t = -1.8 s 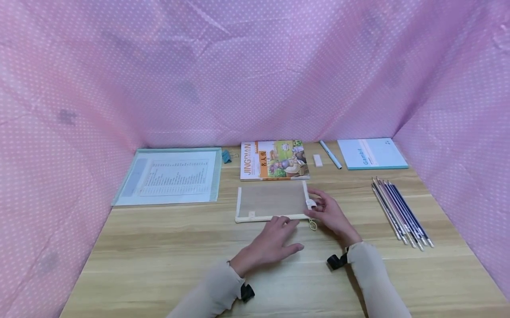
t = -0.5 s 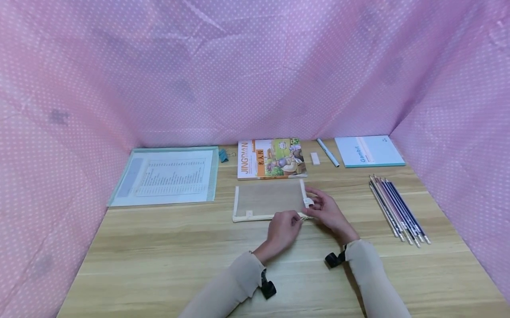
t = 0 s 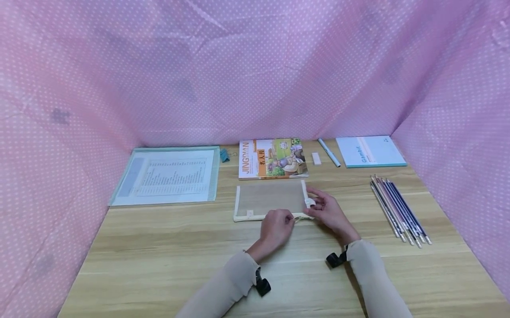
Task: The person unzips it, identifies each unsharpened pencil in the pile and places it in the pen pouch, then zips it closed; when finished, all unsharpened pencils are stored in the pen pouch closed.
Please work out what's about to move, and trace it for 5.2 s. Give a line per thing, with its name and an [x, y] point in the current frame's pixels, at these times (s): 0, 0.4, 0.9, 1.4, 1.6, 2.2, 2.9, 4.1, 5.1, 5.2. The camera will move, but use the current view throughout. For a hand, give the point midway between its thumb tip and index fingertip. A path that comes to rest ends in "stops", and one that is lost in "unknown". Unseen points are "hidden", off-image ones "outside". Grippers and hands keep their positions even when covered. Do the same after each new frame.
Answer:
left hand: [293, 223] [285, 221] [275, 220] [267, 220] [262, 220] [253, 221] [235, 222] [221, 224] [233, 221] [237, 218]

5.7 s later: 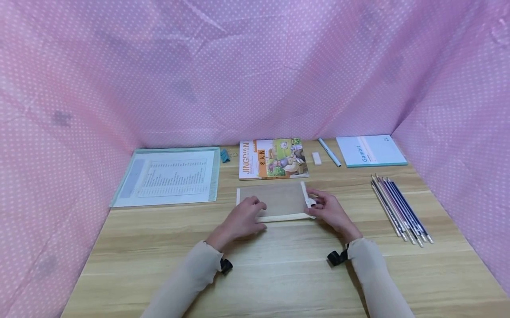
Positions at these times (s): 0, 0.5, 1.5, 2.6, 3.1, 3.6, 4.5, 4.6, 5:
cream mesh zippered pen pouch: [271, 202] [271, 202] [271, 202] [269, 203] [266, 204] [261, 206] [260, 223] stops
left hand: [264, 220] [270, 215] [274, 215] [274, 218] [272, 219] [270, 219] [266, 226] stops
right hand: [306, 201] [306, 201] [306, 201] [305, 200] [311, 195] [310, 197] [307, 210] [308, 210] [323, 205]

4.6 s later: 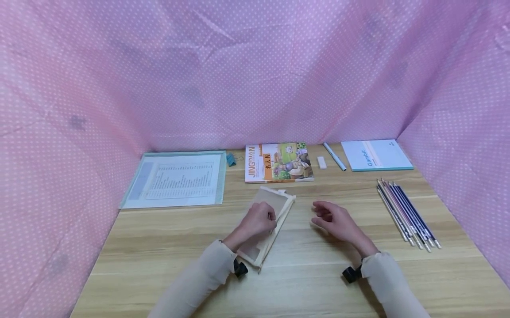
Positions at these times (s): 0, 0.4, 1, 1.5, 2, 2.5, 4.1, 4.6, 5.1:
dark blue unsharpened pencil: hidden hidden hidden [418, 215] [420, 216] [430, 214] hidden hidden [391, 207]
right hand: [314, 213] [329, 208] [391, 189] [416, 199] [423, 207] [430, 205] unknown

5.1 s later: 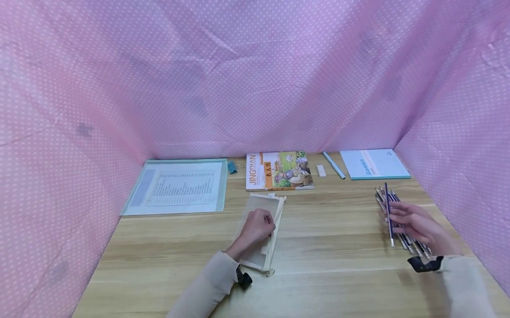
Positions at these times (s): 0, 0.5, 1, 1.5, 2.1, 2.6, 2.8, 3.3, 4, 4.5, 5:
dark blue unsharpened pencil: [389, 214] [367, 216] [339, 220] [317, 227] [300, 233] [291, 234] [288, 233] [283, 234] [279, 233] [274, 227] [273, 226]
right hand: [392, 212] [368, 214] [337, 217] [316, 223] [297, 227] [286, 225] [285, 223] [281, 221] stops

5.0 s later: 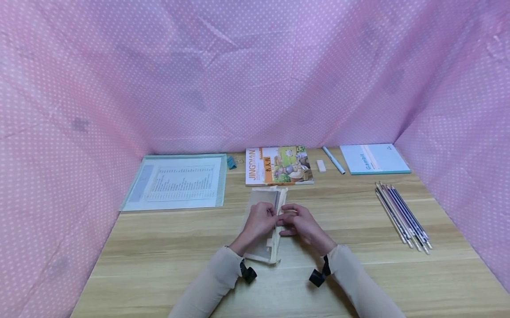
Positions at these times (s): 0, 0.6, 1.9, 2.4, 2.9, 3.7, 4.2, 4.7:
right hand: [281, 215] [284, 213] [291, 211] [325, 203] [372, 198] [426, 205] [422, 213] [426, 214]

